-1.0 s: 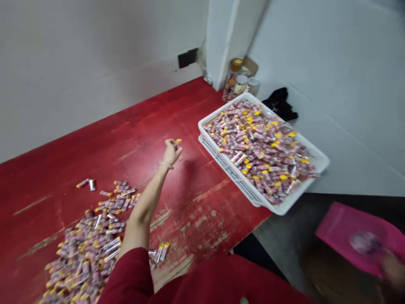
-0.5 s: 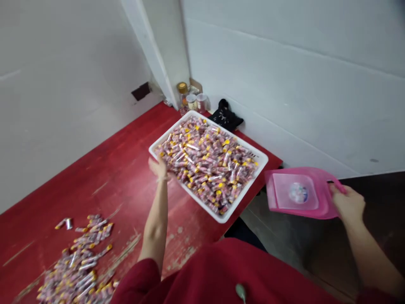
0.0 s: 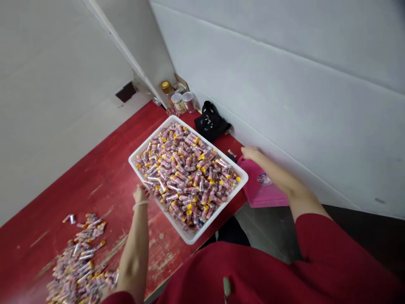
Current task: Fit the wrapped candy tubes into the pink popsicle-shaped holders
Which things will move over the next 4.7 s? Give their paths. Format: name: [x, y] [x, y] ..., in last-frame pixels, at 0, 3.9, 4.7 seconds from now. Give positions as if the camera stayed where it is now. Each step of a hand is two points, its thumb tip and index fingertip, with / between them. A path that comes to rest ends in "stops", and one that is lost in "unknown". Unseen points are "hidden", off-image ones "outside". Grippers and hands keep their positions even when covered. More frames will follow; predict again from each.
pink plastic dustpan: [263, 183] hidden outside

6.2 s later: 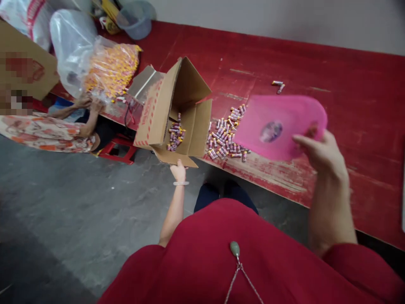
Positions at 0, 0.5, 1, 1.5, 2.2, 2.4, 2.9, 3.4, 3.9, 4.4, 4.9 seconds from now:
pink plastic dustpan: [280, 128] [256, 183] [233, 165] [238, 167] [236, 157] [235, 154] [237, 150] [240, 146] [213, 121] [257, 148] [296, 172]
open cardboard box: [174, 114] [179, 110] [190, 106] [201, 102] [201, 102] [201, 102] [201, 102] [186, 104] [187, 102] [177, 102] [168, 117]
bunch of wrapped candy tubes: [175, 135] [182, 131] [188, 128] [193, 125] [193, 125] [193, 125] [193, 125] [186, 125] hidden hidden hidden
bunch of wrapped candy tubes: [219, 144] [219, 144] [219, 144] [225, 142] [230, 147] [228, 147] [232, 145] [233, 142] [199, 125] [200, 118] hidden
right hand: [286, 139]/[295, 138] [263, 193]/[268, 197] [237, 172]/[239, 178] [241, 176]/[244, 180] [241, 165]/[244, 170] [240, 164]/[242, 169] [240, 158]/[245, 164] [250, 158]/[257, 162] [215, 105]/[217, 109] unknown

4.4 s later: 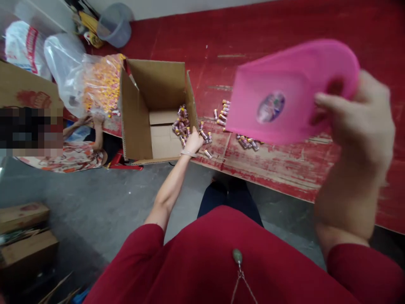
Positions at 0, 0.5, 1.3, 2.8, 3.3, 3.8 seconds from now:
pink plastic dustpan: [251, 148] [304, 169] [255, 140] [138, 102] outside [322, 76]
open cardboard box: [157, 111] [154, 128] stops
bunch of wrapped candy tubes: hidden [248, 136] [249, 135] [146, 157] hidden hidden
left hand: [200, 137]/[196, 126] [218, 148]/[207, 146] [256, 131]/[249, 127] [213, 156]/[210, 149] [216, 126]/[204, 128] [246, 121]/[230, 129]

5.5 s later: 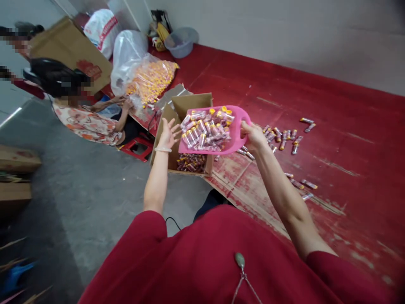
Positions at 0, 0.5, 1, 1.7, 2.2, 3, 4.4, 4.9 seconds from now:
pink plastic dustpan: [214, 130] [193, 153] [273, 143] [315, 186] [279, 161] [225, 129] hidden [330, 119]
bunch of wrapped candy tubes: [206, 129] [184, 157] [190, 151] hidden hidden hidden hidden hidden
bunch of wrapped candy tubes: hidden [244, 150] [253, 147] [262, 144] [278, 154] [216, 128] hidden hidden
right hand: [239, 118]/[243, 126] [181, 142]/[184, 139] [298, 166]/[303, 159] [338, 197]/[341, 198] [291, 166]/[291, 165] [257, 131]/[261, 131] unknown

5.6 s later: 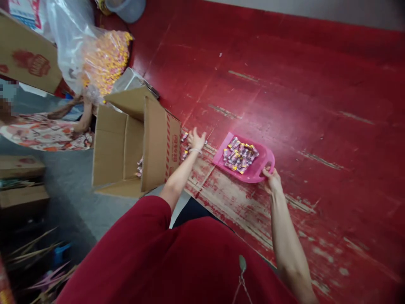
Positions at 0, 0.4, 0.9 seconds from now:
pink plastic dustpan: [244, 158] [226, 159] [224, 165]
bunch of wrapped candy tubes: [240, 155] [221, 157] [217, 162]
left hand: [208, 134]/[199, 130] [217, 143]/[210, 141] [212, 152]/[208, 146]
right hand: [262, 169]/[268, 170] [238, 166]/[245, 167] [233, 177]/[242, 176]

